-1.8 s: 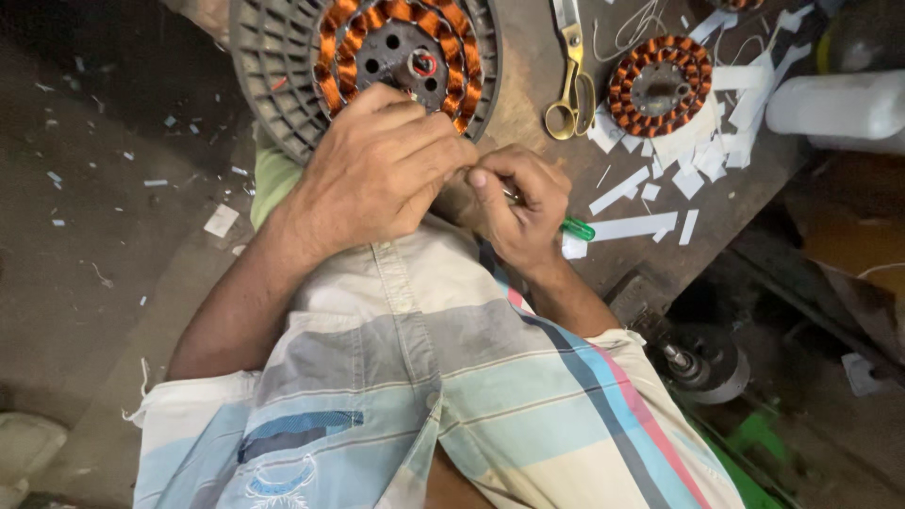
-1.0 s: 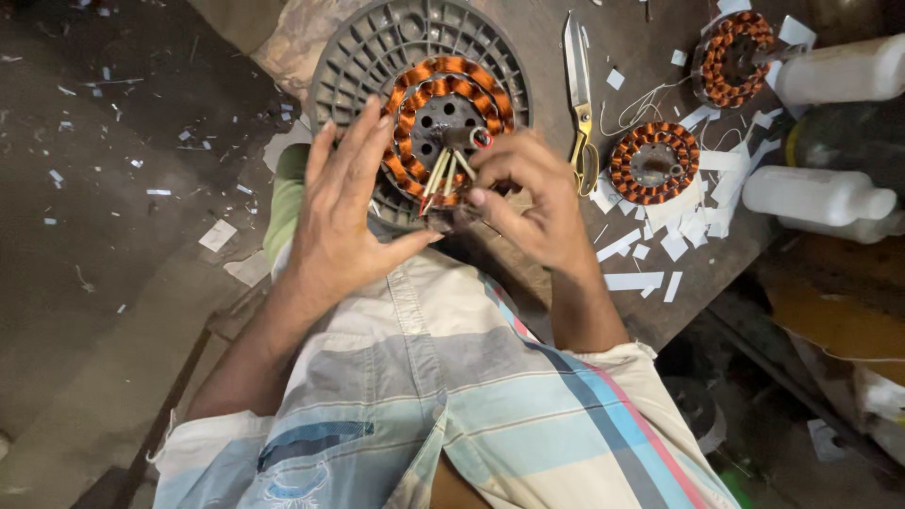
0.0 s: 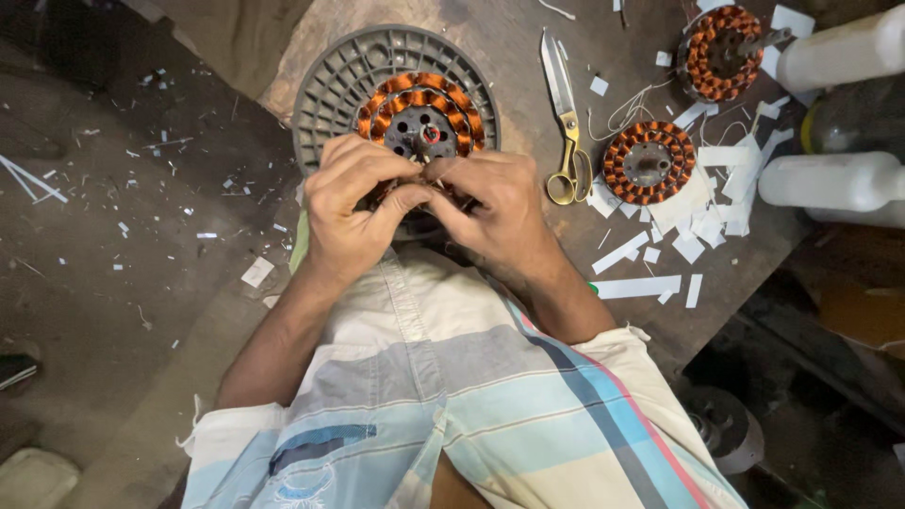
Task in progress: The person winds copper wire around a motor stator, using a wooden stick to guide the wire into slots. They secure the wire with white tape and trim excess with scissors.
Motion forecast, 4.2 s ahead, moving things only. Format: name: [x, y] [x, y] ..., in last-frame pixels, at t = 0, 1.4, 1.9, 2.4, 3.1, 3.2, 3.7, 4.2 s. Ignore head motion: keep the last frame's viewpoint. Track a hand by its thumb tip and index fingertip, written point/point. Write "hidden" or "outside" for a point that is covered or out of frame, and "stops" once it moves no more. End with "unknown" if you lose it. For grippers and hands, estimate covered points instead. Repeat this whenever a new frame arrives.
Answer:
large copper-wound stator with sleeved leads: [420, 136] [423, 132] [432, 134] [435, 134] [440, 134] [439, 131] [429, 127] [432, 117]
left hand: [431, 194]/[412, 172] [454, 208]/[459, 191] [464, 212]/[464, 201] [473, 210]/[468, 200] [469, 205]/[467, 196] [469, 207]/[468, 196] [468, 209]/[467, 198] [461, 221]/[464, 206]
right hand: [430, 192]/[434, 175] [477, 221]/[482, 206] [485, 209]/[492, 212] [490, 202]/[497, 208] [491, 192]/[496, 195] [482, 199]/[486, 203] [471, 215]/[473, 204] [484, 226]/[490, 225]

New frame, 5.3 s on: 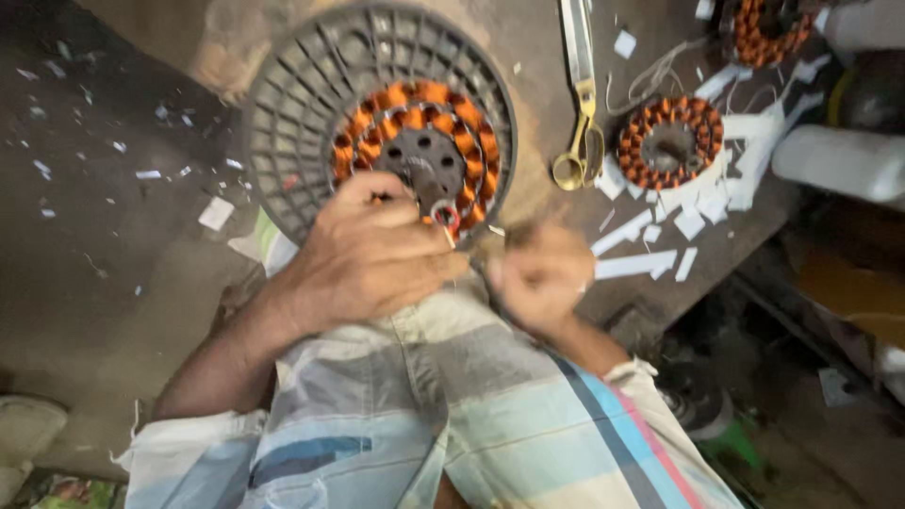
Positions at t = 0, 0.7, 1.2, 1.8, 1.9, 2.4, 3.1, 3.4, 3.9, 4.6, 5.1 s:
large copper-wound stator with sleeved leads: [416, 161] [413, 167] [417, 174] [409, 172] [409, 178] [410, 180] [412, 180] [412, 192] [396, 176] [398, 183] [401, 183]
left hand: [452, 288]/[463, 272] [455, 293]/[466, 274] [450, 290]/[458, 272] [434, 284]/[436, 281] [434, 290]/[437, 284] [436, 284]/[436, 287] [405, 306]/[337, 150] [402, 313]/[354, 240] [424, 261]/[422, 247] [451, 274]/[445, 257] [456, 283]/[452, 268]
right hand: [480, 280]/[485, 282] [471, 277]/[474, 268] [474, 283]/[477, 273] [449, 307]/[475, 245] [449, 283]/[464, 255] [457, 253]/[464, 247] [478, 284]/[539, 214] [591, 186]/[603, 121] [458, 247]/[447, 208] [498, 241]/[500, 234] [476, 230]/[482, 227]

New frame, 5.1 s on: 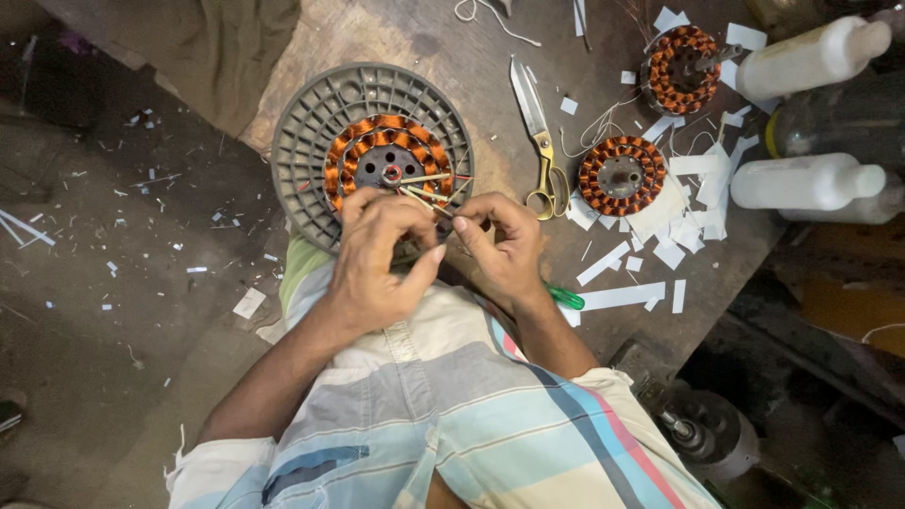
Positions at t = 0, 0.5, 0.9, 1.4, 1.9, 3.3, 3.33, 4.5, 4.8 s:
left hand: [436, 249]/[430, 232] [434, 233]/[443, 218] [444, 232]/[449, 215] [445, 241]/[460, 223] [444, 239]/[457, 225] [440, 232]/[452, 219] [439, 232]/[452, 219] [440, 243]/[462, 218] [438, 255]/[456, 246]
right hand: [456, 221]/[460, 219] [461, 228]/[464, 226] [466, 230]/[471, 213] [470, 237]/[477, 234] [473, 226]/[478, 230] [484, 230]/[487, 232] [479, 237]/[483, 240] [464, 257]/[469, 261] [468, 263]/[476, 268]

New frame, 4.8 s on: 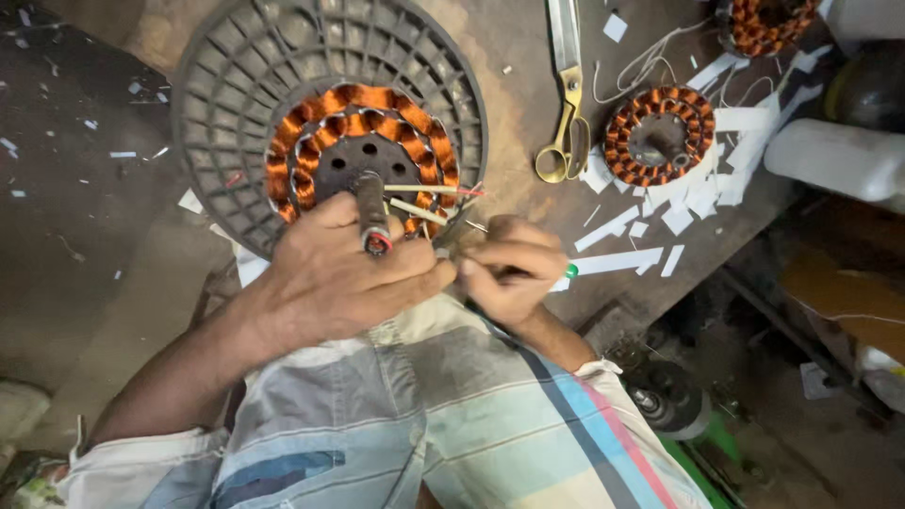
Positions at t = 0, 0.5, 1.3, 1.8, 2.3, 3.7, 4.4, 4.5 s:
large copper-wound stator with sleeved leads: [362, 173] [365, 195] [362, 205] [340, 202] [350, 216] [343, 227] [339, 239] [341, 240]
left hand: [421, 287]/[447, 282] [431, 293]/[457, 273] [431, 274]/[449, 266] [330, 301]/[311, 262] [394, 298]/[398, 289] [423, 293]/[447, 279] [445, 311]/[439, 304] [444, 310]/[441, 302]
right hand: [458, 278]/[467, 283] [471, 317]/[501, 248] [452, 229]/[460, 237] [394, 288]/[403, 263] [464, 293]/[466, 293] [474, 295]/[476, 294] [481, 275]/[484, 279] [481, 267]/[486, 272]

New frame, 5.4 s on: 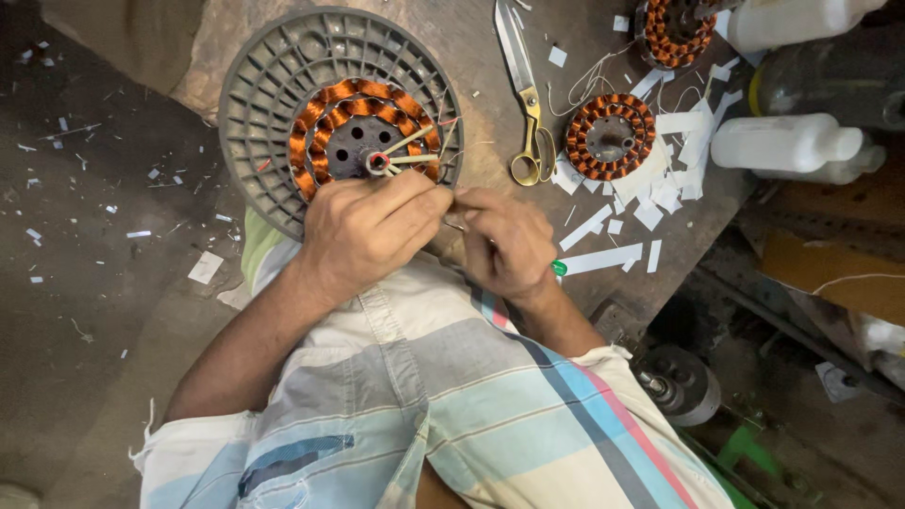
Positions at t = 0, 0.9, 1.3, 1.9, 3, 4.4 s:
right hand: [470, 211]/[477, 217] [477, 221]/[481, 218] [460, 242]/[466, 231] [487, 189]/[514, 165] [464, 203]/[471, 205] [463, 215]/[470, 211]

